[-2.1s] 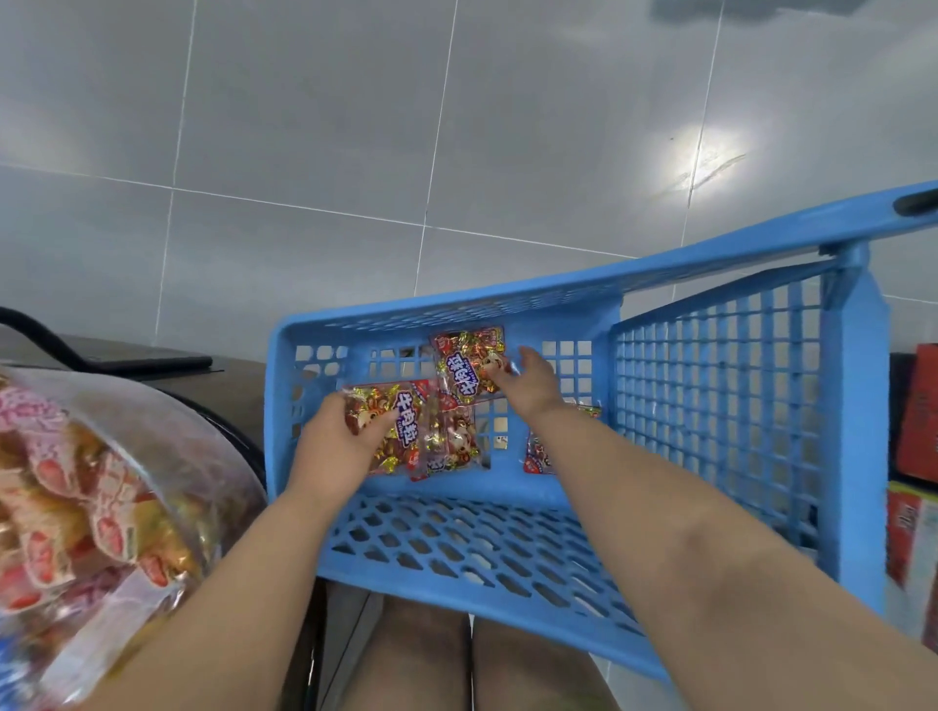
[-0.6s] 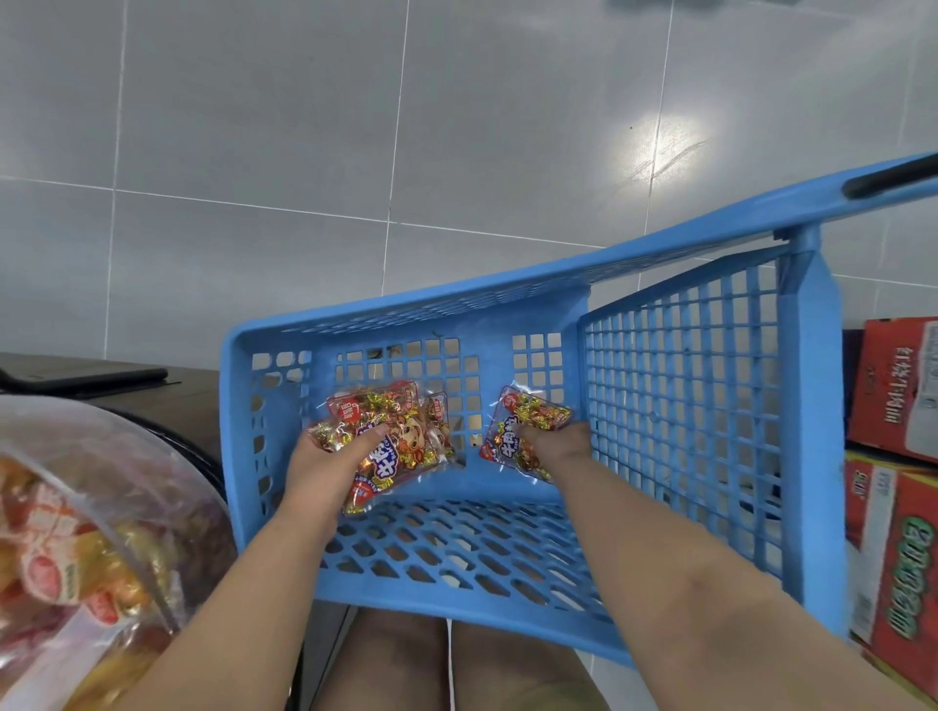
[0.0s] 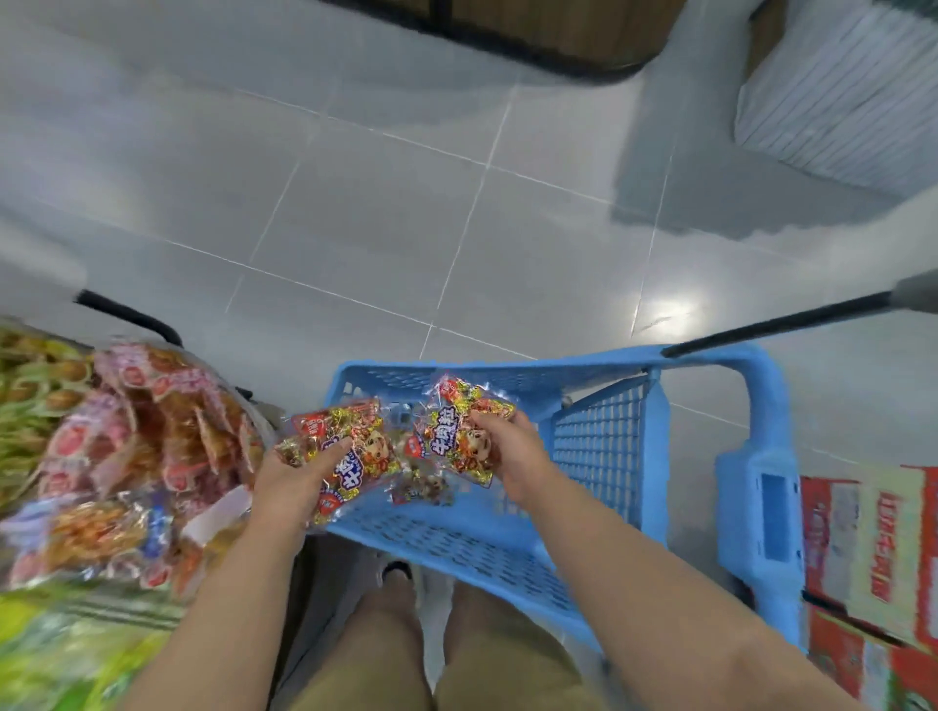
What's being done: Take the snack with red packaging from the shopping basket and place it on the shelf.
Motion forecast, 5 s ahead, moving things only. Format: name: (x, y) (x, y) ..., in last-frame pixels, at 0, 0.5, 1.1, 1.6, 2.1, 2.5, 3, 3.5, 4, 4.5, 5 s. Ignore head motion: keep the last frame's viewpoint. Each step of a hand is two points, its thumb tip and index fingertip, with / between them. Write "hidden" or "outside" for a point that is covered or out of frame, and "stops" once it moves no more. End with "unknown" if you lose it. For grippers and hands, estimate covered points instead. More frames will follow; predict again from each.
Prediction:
red snack packet: (343, 454) outside outside hidden outside outside outside outside outside outside outside
red snack packet: (465, 428) (43, 497) outside outside outside outside outside hidden hidden hidden hidden
left hand: (352, 440)/(327, 437) outside outside unknown
right hand: (463, 417)/(478, 413) (19, 502)/(109, 471) outside outside outside outside outside outside outside outside outside

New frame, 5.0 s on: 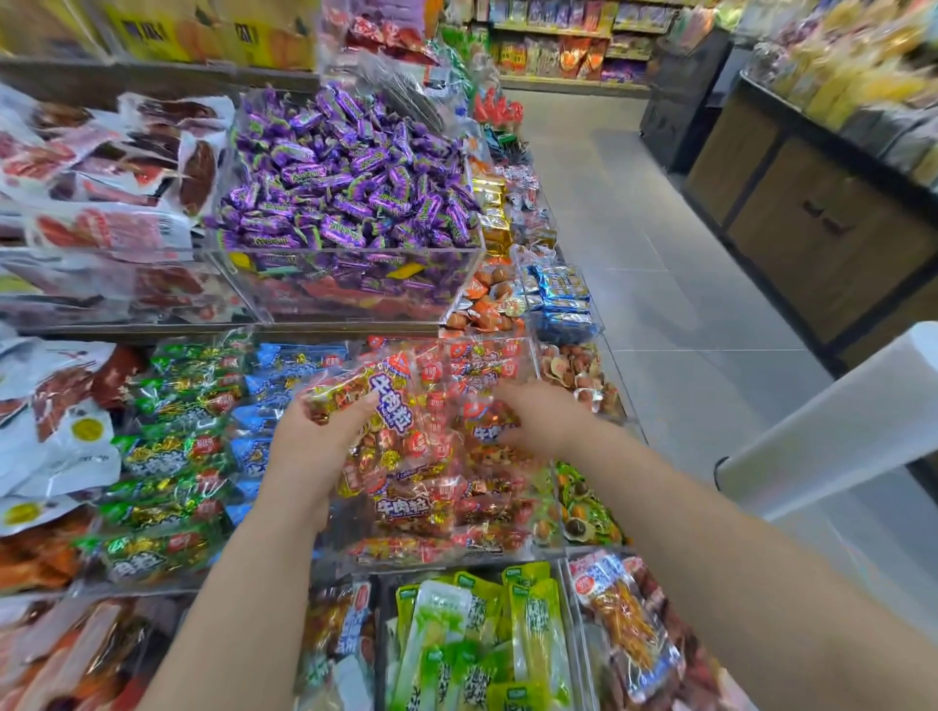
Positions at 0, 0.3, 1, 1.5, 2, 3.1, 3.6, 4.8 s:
red snack packet: (375, 413) (379, 426) (393, 422) (454, 394) (496, 431) (485, 433) (485, 433) hidden
left hand: (373, 389)/(339, 392) (381, 397)/(354, 394) (392, 394)/(368, 390) (427, 382)/(441, 371) (426, 561)/(440, 488) (449, 483)/(424, 415) (451, 488)/(423, 420) outside
right hand: (499, 432)/(493, 396) (491, 432)/(465, 364) (471, 440)/(467, 370) (460, 407)/(474, 380) (510, 441)/(508, 404) (500, 447)/(474, 386) (484, 461)/(487, 411) outside

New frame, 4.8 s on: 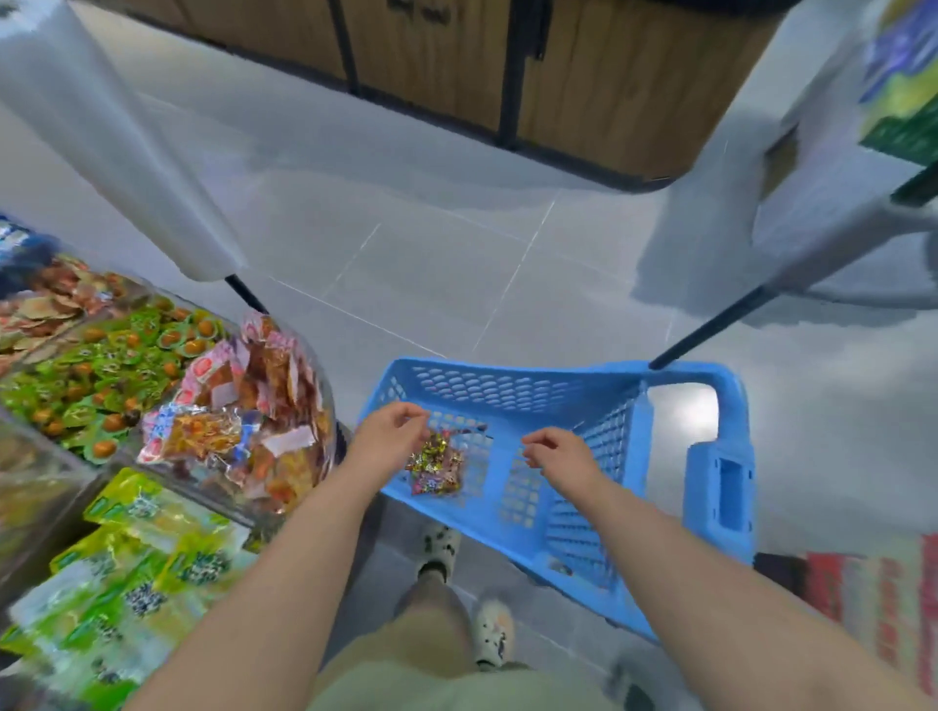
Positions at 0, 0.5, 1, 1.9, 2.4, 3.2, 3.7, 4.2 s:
red and gold snack packet with barcode: (434, 459) (434, 459) (434, 459) (435, 432) (409, 437) (394, 421) (261, 458) outside
red snack packet: (438, 484) (438, 484) (438, 484) (438, 484) (444, 474) (472, 445) (372, 420) outside
left hand: (418, 418)/(429, 417) (419, 388)/(426, 398) (411, 432)/(415, 438) (427, 417)/(392, 420) (415, 418)/(410, 414) (397, 402)/(393, 397) (246, 445)/(233, 439) outside
right hand: (528, 453)/(522, 447) (517, 425)/(509, 424) (447, 444)/(456, 443) (437, 431)/(451, 428) (458, 449)/(471, 457) (469, 445)/(488, 437) (389, 403)/(396, 399) (45, 522)/(35, 521)

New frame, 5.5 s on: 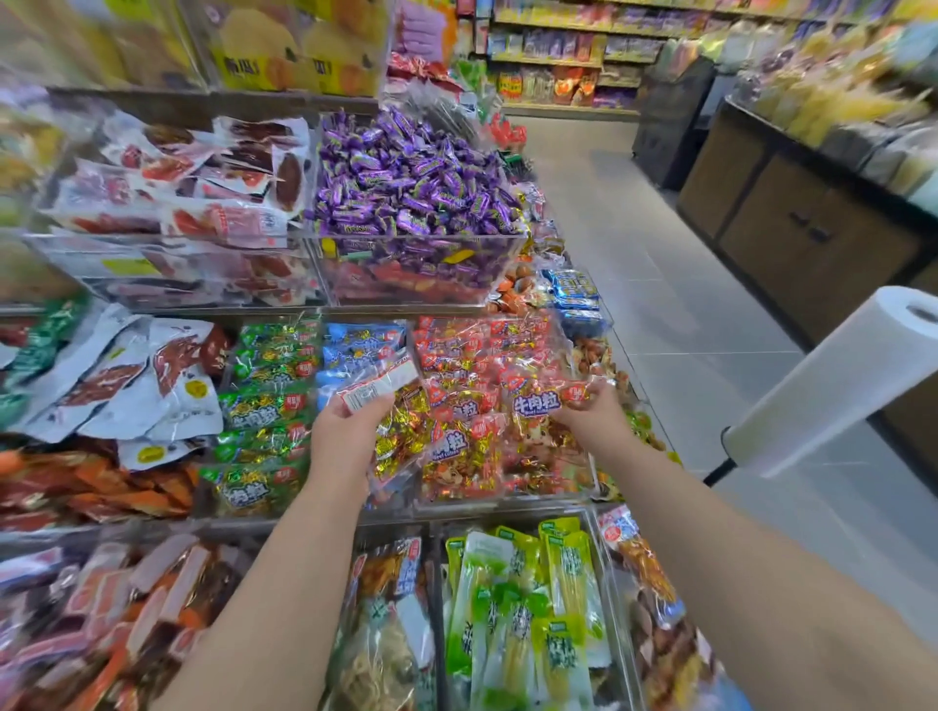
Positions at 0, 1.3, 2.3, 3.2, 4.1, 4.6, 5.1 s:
red and gold snack packet with barcode: (390, 421) (420, 419) (452, 406) (564, 402) (541, 413) (539, 421) (539, 421)
red snack packet: (545, 412) (527, 405) (527, 405) hidden hidden hidden hidden
left hand: (390, 389)/(370, 389) (414, 397)/(402, 394) (435, 388)/(431, 383) (491, 461)/(480, 381) (479, 472)/(473, 379) (518, 439)/(469, 377) (503, 423)/(475, 372)
right hand: (545, 407)/(585, 381) (540, 425)/(504, 376) (539, 426)/(544, 413) (573, 399)/(572, 383) (563, 418)/(568, 411) (541, 427)/(513, 371) (524, 456)/(522, 388)

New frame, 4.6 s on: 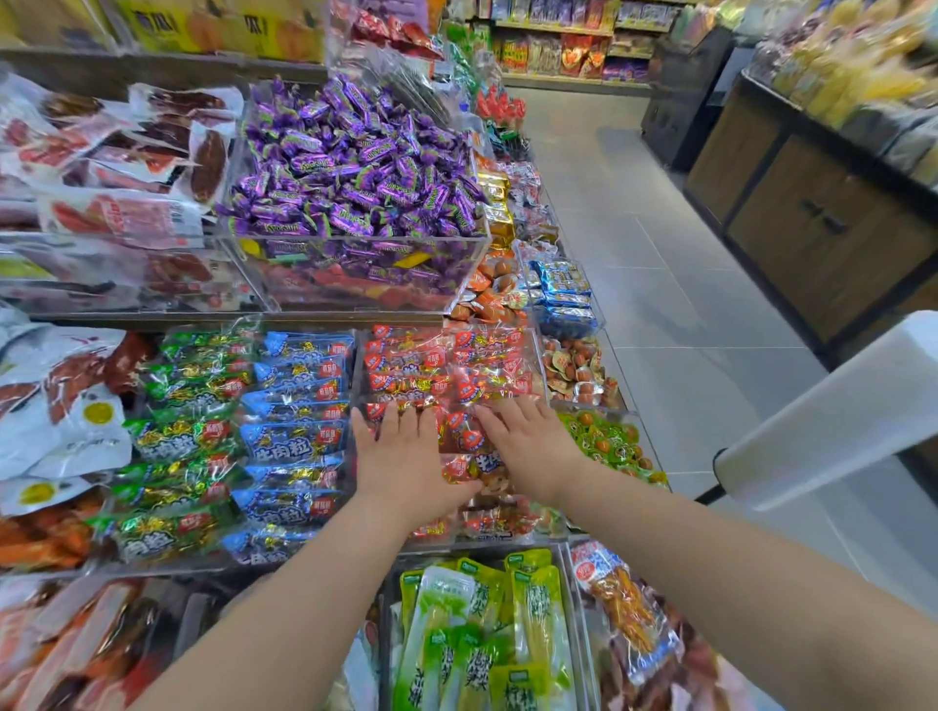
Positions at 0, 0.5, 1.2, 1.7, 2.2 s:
left hand: (475, 475)/(425, 399) (460, 455)/(431, 393) (479, 456)/(426, 379) (473, 464)/(432, 377) (470, 468)/(429, 382)
right hand: (506, 458)/(475, 394) (485, 490)/(485, 412) (463, 463)/(473, 363) stops

